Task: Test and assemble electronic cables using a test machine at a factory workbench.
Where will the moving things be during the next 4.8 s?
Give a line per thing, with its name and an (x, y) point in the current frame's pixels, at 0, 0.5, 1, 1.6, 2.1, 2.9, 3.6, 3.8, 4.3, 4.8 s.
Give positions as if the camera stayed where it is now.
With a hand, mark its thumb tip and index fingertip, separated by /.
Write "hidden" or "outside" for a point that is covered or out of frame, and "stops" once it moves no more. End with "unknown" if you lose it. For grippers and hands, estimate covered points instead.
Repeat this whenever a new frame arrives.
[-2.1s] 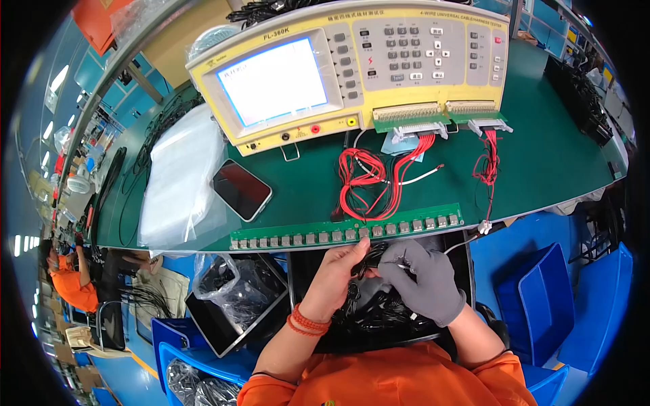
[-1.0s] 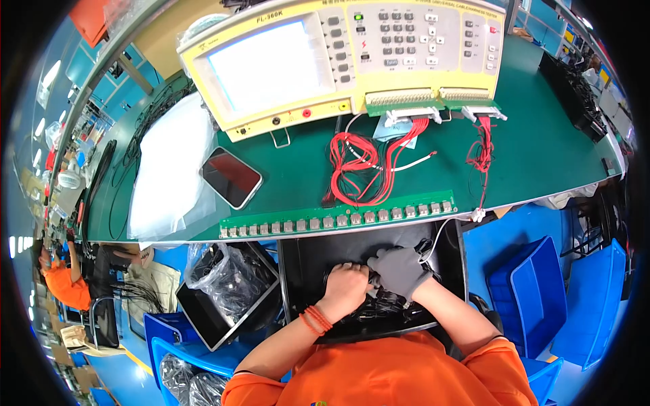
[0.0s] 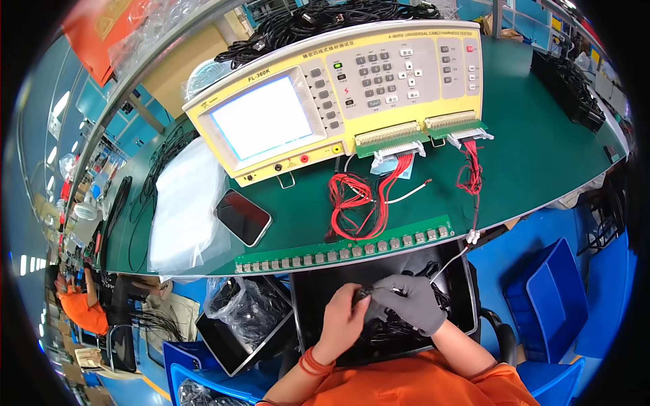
white test lead: (445, 266) (439, 261) (423, 255) (420, 253) (451, 259) (426, 265) (440, 263) (441, 264) (445, 261) (419, 252)
coiled black USB cable: (363, 294) (361, 299) (378, 305) (385, 289) (362, 274) hidden hidden hidden hidden hidden
coiled black USB cable: hidden hidden hidden hidden hidden (342, 308) (350, 295) (356, 301) (381, 304) (379, 283)
left hand: (368, 295)/(364, 291) (371, 301)/(370, 302) (373, 304)/(376, 301) (374, 296)/(374, 295) (356, 255)/(372, 272) (339, 315)/(342, 310) (360, 298)/(362, 299) (367, 303)/(364, 303) (372, 298)/(380, 298) (375, 291)/(381, 295)
right hand: (378, 295)/(375, 291) (385, 301)/(386, 297) (379, 307)/(384, 295) (378, 290)/(375, 284) (384, 292)/(386, 278) (359, 315)/(366, 306) (379, 304)/(379, 296) (382, 308)/(382, 299) (380, 308)/(382, 295) (388, 276)/(379, 270)

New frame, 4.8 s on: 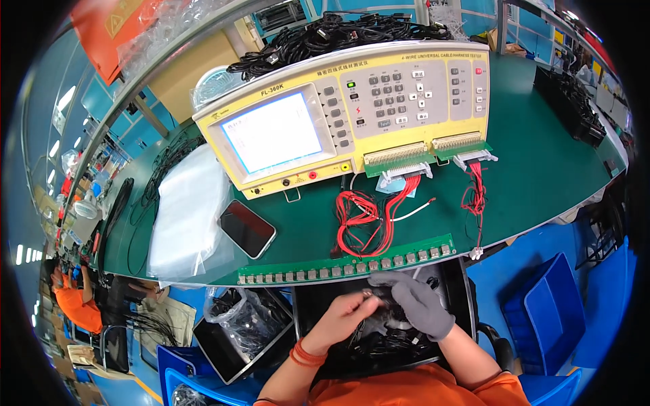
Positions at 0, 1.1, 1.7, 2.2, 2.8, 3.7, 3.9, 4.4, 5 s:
white test lead: (420, 269) (449, 285) (443, 280) (438, 281) (443, 280) (448, 283) (450, 278) (458, 270) (438, 293)
coiled black USB cable: hidden (352, 322) (361, 316) (349, 306) (362, 304) (377, 308) (370, 292) (380, 291) hidden
left hand: (375, 306)/(381, 310) (335, 317)/(325, 313) (375, 328)/(368, 311) (358, 308)/(359, 314) (371, 310)/(368, 304) (372, 305)/(370, 298) (369, 284)/(369, 282) (378, 297)/(384, 305) (225, 295)/(219, 297)
right hand: (390, 292)/(380, 286) (389, 303)/(388, 297) (372, 316)/(369, 307) (378, 312)/(378, 302) (381, 314)/(383, 309) (377, 301)/(377, 293) (389, 295)/(392, 285) (391, 289)/(389, 280) (307, 330)/(304, 315)

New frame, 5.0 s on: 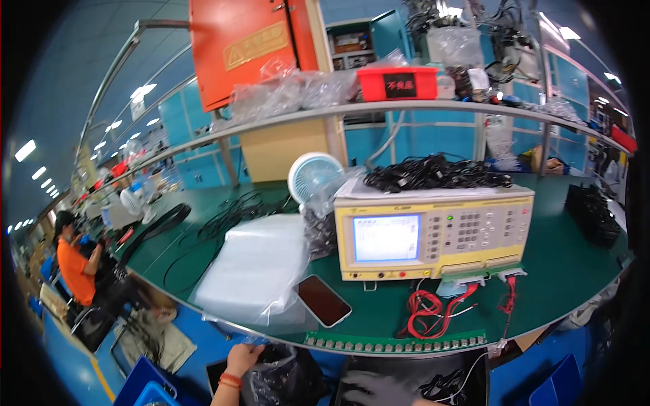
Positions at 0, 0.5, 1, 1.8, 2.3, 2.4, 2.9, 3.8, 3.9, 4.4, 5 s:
white test lead: (465, 381) (465, 381) (465, 381) (465, 381) (476, 356) (476, 356) (474, 362) (471, 358) (475, 362) (482, 347) (479, 352)
clear plastic bag of cables: (276, 374) (251, 365) (272, 372) (308, 366) (294, 366) stops
coiled black USB cable: hidden hidden hidden hidden (418, 382) (411, 384) (395, 385) (409, 378) (410, 375) (421, 372) (420, 366)
left hand: (258, 347)/(251, 347) (220, 345)/(219, 351) (238, 363)/(229, 362) (310, 364)/(308, 360) (403, 376)/(414, 386) (402, 376)/(415, 386) (399, 375)/(403, 378) (410, 377)/(407, 376) (409, 369)/(405, 371) (410, 359)/(417, 370) (410, 355)/(419, 363)
right hand: (350, 393)/(349, 381) (283, 352)/(287, 351) (308, 379)/(312, 359) (457, 375)/(455, 370) (416, 385)/(421, 373) (419, 382)/(423, 373) (421, 385)/(423, 378) (416, 380)/(417, 370) (417, 378)/(419, 370) (425, 363)/(427, 361) (423, 354)/(423, 353)

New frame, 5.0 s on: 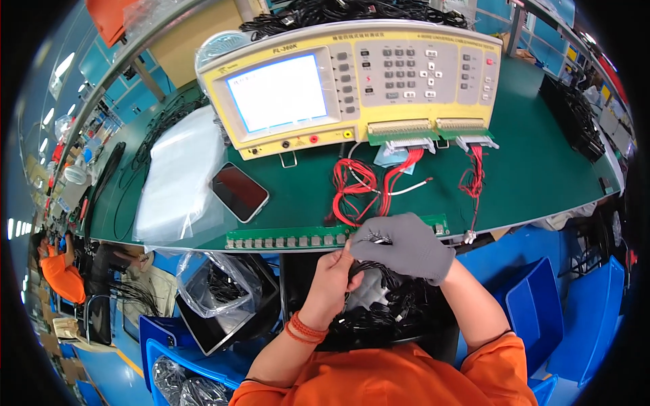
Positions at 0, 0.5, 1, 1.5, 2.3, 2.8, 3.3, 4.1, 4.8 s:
white test lead: (442, 244) (441, 245) (437, 263) (427, 256) (425, 256) (454, 262) (445, 262) (431, 272) (417, 264)
coiled black USB cable: hidden hidden (353, 284) (358, 318) (356, 293) (356, 270) (356, 296) hidden hidden
coiled black USB cable: hidden hidden hidden hidden hidden hidden hidden (338, 284) (321, 278)
left hand: (352, 247)/(364, 258) (217, 274)/(209, 273) (342, 284)/(353, 279) (358, 306)/(362, 312) (351, 282)/(356, 277) (362, 258)/(357, 271) (347, 297)/(345, 303) (343, 293)/(362, 279) (334, 280)/(342, 277)
right hand: (360, 250)/(363, 248) (382, 272)/(390, 266) (375, 284)/(374, 276) (372, 301)/(368, 296) (372, 291)/(370, 285) (379, 286)/(383, 269) (369, 283)/(371, 273) (355, 294)/(353, 296) (353, 294)/(358, 292)

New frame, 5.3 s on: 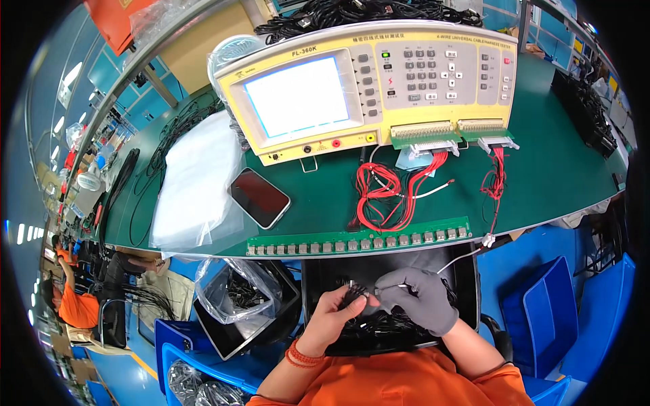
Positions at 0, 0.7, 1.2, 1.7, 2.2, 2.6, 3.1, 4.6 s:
white test lead: (451, 263) (451, 263) (441, 251) (464, 257) (468, 252) (468, 252) (468, 252) (460, 286)
coiled black USB cable: (354, 295) (379, 307) (375, 295) (380, 272) (379, 268) (380, 280) (378, 292) (371, 267)
left hand: (366, 297)/(372, 301) (376, 312)/(369, 306) (378, 302)/(381, 295) (378, 267)/(375, 278) (372, 253)/(387, 272) (371, 252)/(388, 273) (373, 271)/(386, 276) (364, 250)/(378, 262)
right hand: (386, 293)/(383, 285) (391, 312)/(394, 298) (386, 292)/(386, 285) (402, 271)/(397, 274) (395, 310)/(396, 286) (392, 318)/(397, 294) (390, 317)/(395, 298) (404, 307)/(407, 292)

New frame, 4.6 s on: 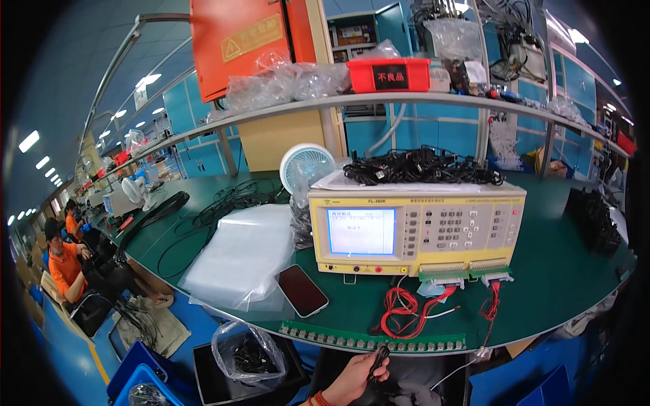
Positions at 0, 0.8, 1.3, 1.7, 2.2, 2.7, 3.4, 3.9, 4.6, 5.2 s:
white test lead: (449, 376) (438, 387) (447, 381) (446, 377) (444, 384) (440, 365) (437, 366) (437, 367) (437, 367) (446, 366)
coiled black USB cable: (379, 363) (382, 360) (351, 375) (354, 380) (359, 387) (363, 394) (373, 395) (372, 392) (359, 387) (371, 391)
left hand: (375, 350)/(385, 361) (379, 344)/(388, 357) (346, 374)/(356, 390) (366, 390)/(365, 403) (372, 399)/outside (355, 385)/(373, 401) (371, 399)/(370, 395) (363, 401)/(369, 382) (369, 389)/(379, 381) (371, 396)/(365, 385)
right hand: (398, 398)/(404, 386) (388, 399)/(394, 386) (390, 400)/(390, 389) (378, 398)/(381, 386) (382, 398)/(386, 387) (387, 393)/(387, 388) (388, 391)/(393, 389) (374, 401)/(380, 392) (371, 397)/(380, 389) (382, 405)/(390, 398)

